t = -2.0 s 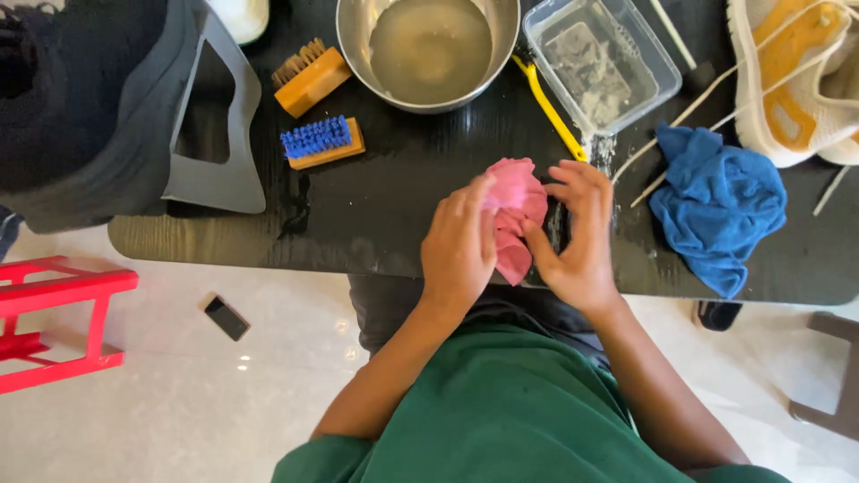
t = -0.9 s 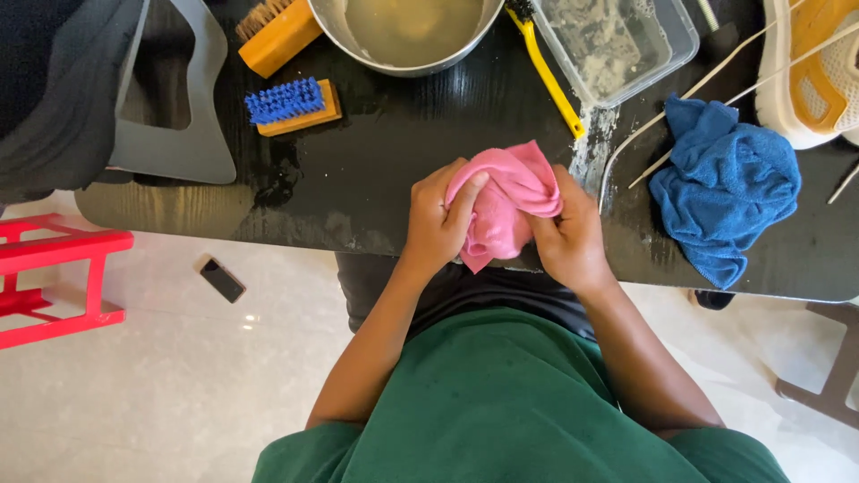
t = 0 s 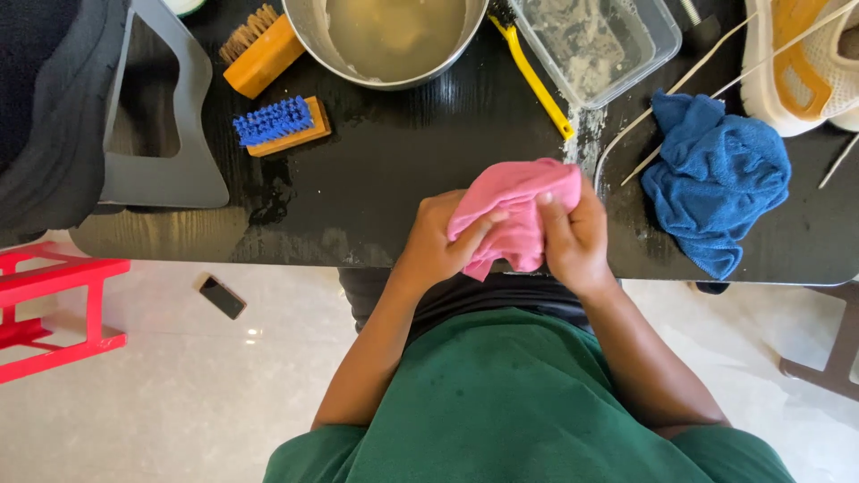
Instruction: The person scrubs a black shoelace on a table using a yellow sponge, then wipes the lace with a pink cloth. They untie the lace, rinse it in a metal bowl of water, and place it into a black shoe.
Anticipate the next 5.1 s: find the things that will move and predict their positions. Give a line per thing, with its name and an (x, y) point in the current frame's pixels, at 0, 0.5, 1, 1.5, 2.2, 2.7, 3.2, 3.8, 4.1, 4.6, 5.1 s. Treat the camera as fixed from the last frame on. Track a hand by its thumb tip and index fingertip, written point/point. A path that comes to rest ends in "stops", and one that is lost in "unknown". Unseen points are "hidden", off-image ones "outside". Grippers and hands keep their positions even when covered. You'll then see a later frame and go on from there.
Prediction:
pink cloth: (517, 215) (533, 202) (531, 198) (547, 217) (564, 198) (591, 185) (591, 185) (591, 185) (588, 198) (563, 200) (550, 179)
black shoelace: hidden hidden (574, 165) (586, 179) (468, 158) (517, 185) (523, 197) (640, 192) (610, 195) (594, 219) (563, 174)
left hand: (498, 210)/(478, 237) (494, 191)/(505, 171) (484, 285)/(509, 261) (559, 185)/(574, 159) (441, 135)/(442, 129) (497, 168)/(499, 159) (451, 193)/(449, 181) (525, 273)/(522, 228) (503, 257)/(506, 253) (540, 227)/(551, 214) (569, 237)/(597, 222)
right hand: (546, 188)/(533, 197) (567, 199)/(559, 212) (587, 186)/(612, 221) (617, 210)/(612, 201) (752, 160)/(746, 154) (540, 264)/(549, 175) (636, 206)/(631, 198) (756, 188)/(727, 204) (662, 215)/(636, 200) (594, 224)/(592, 204) (568, 210)/(567, 162)

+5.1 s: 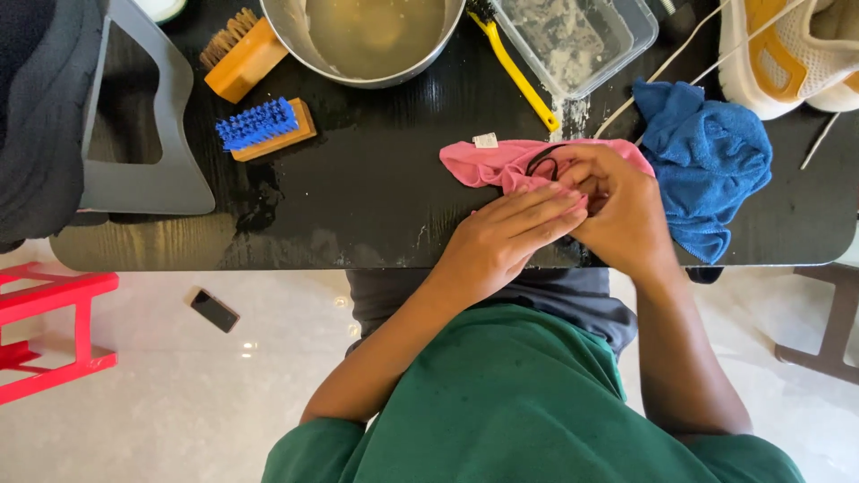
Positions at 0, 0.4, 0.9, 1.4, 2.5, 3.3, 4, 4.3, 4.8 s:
pink cloth: (537, 169) (540, 171) (560, 191) (532, 201) (554, 194) stops
black shoelace: (550, 166) (553, 171) (562, 209) (538, 209) outside outside outside outside outside
left hand: (559, 229)/(586, 212) (543, 227)/(567, 209) (515, 210)/(520, 206) (520, 235)/(526, 216) outside outside outside outside outside
right hand: (557, 202)/(553, 154) (573, 222)/(563, 180) (753, 189)/(779, 173) (572, 187)/(561, 171) (737, 19)/outside outside outside outside outside

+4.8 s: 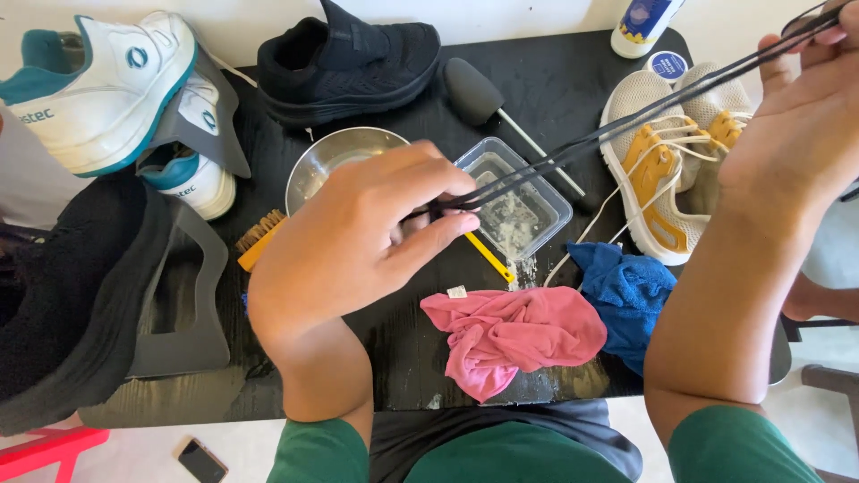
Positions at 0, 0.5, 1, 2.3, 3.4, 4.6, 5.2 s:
black shoelace: (591, 141) (535, 167) (527, 167) (481, 243) (533, 201) (490, 179) (533, 217)
left hand: (471, 216)/(460, 208) (404, 171)/(411, 177) (342, 191)/(366, 195) (259, 164)/(326, 167) (524, 247)/(506, 211) (242, 159)/(266, 207) (529, 232)/(521, 182)
right hand: (856, 34)/(840, 48) outside (740, 76)/(754, 48) (524, 278)/(550, 282) (582, 175)/(610, 141) (544, 199)/(556, 207) (546, 210)/(568, 224)

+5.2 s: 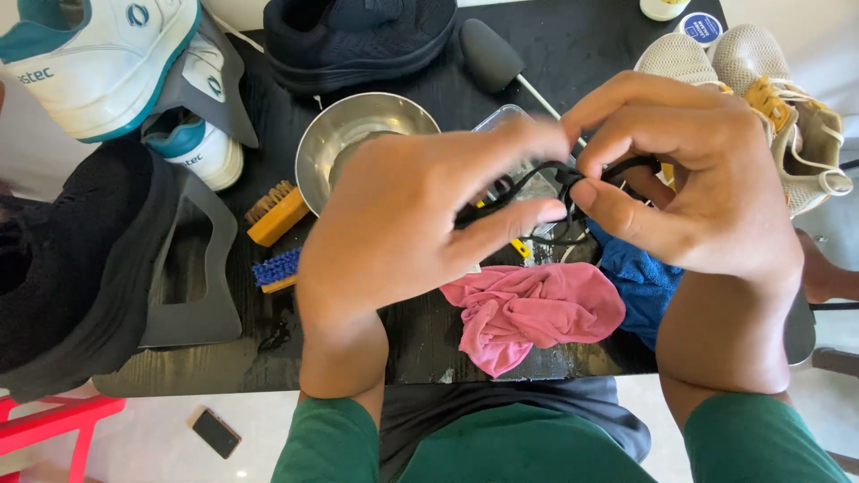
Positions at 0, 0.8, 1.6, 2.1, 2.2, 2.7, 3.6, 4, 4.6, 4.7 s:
black shoelace: (557, 185) (572, 189) (603, 173) (584, 212) (576, 219) (564, 249) (442, 191) (540, 252) (435, 247) (453, 261)
left hand: (554, 199)/(547, 145) (417, 136)/(411, 180) (606, 204)/(590, 208) (573, 161)/(602, 162) (561, 147)/(633, 144) (600, 169)/(661, 174) (132, 132)/(193, 141) (548, 245)/(532, 240) (186, 177)/(211, 187) (333, 192)/(310, 194)
right hand: (571, 177)/(594, 194) (620, 177)/(633, 204) (609, 173)/(639, 153) (581, 203)/(572, 222) (582, 192)/(573, 207) (555, 199)/(569, 205) (525, 207)/(570, 240) (563, 199)/(590, 248) (562, 277)/(559, 273) (559, 285)/(556, 276)

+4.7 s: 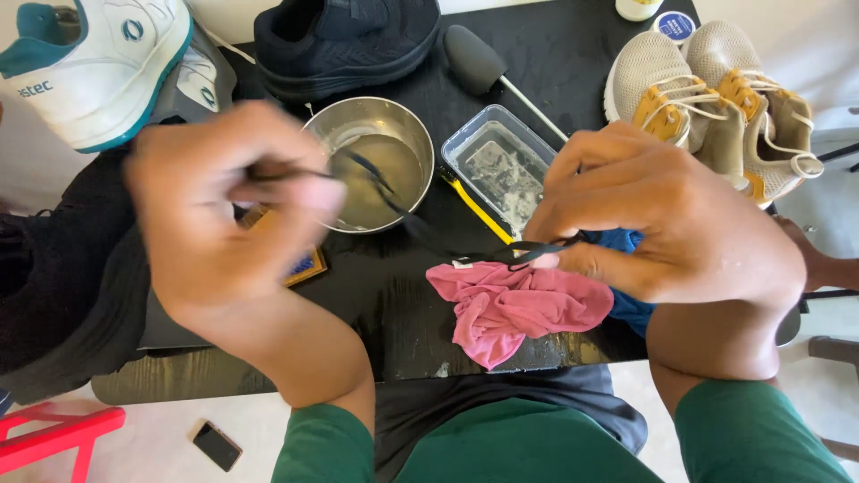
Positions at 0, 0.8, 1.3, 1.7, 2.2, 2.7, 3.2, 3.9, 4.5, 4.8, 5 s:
black shoelace: (436, 241) (474, 208) (325, 205) (526, 200) (618, 230) (609, 186) (637, 129) (356, 5) (366, 14) (373, 14) (368, 23)
left hand: (319, 177)/(298, 182) (398, 214)/(367, 245) (350, 209)/(372, 199) (515, 208)/(476, 230) (608, 229)/(618, 242) (525, 185)/(565, 146) (462, 166)/(464, 127) (272, 65)/(266, 34) (284, 90)/(309, 43) (298, 90)/(320, 52) (303, 77)/(322, 54)
right hand: (538, 262)/(536, 254) (563, 197)/(550, 186) (528, 253)/(518, 237) (550, 218)/(549, 202) (544, 213)/(541, 149) (574, 123)/(573, 158) (677, 72)/(662, 53) (335, 7)/(354, 4) (352, 9)/(354, 9) (363, 3)/(359, 13) (361, 7)/(360, 18)

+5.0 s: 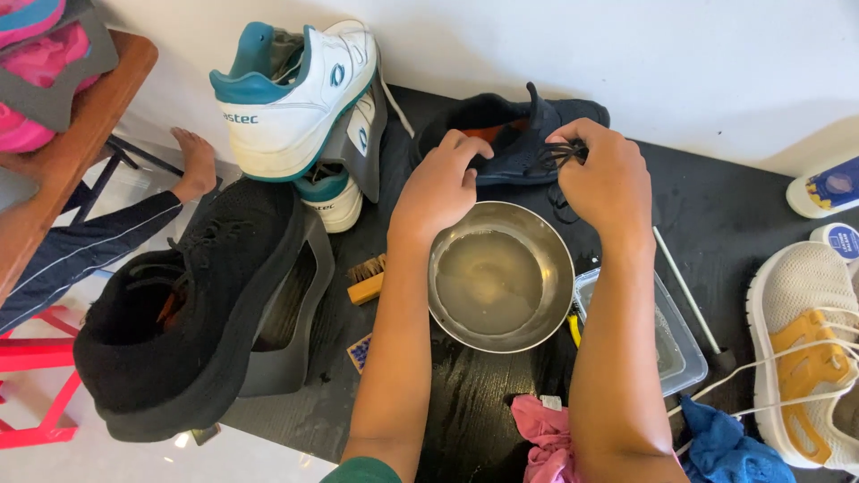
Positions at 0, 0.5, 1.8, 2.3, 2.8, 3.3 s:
black shoelace: (561, 156) (533, 160) (563, 119) (574, 158) (581, 239) outside
black shoe without lace: (510, 138) (501, 146) (528, 129) (532, 77) (532, 72) (837, 246)
left hand: (468, 171)/(495, 156) (456, 144)/(431, 124) (450, 157)/(436, 135) (426, 124)/(423, 113) (408, 174)/(416, 153) outside
right hand: (563, 141)/(553, 146) (525, 156)/(533, 152) (563, 108)/(548, 79) (591, 123)/(600, 102) (577, 173)/(634, 205) (843, 388)/outside

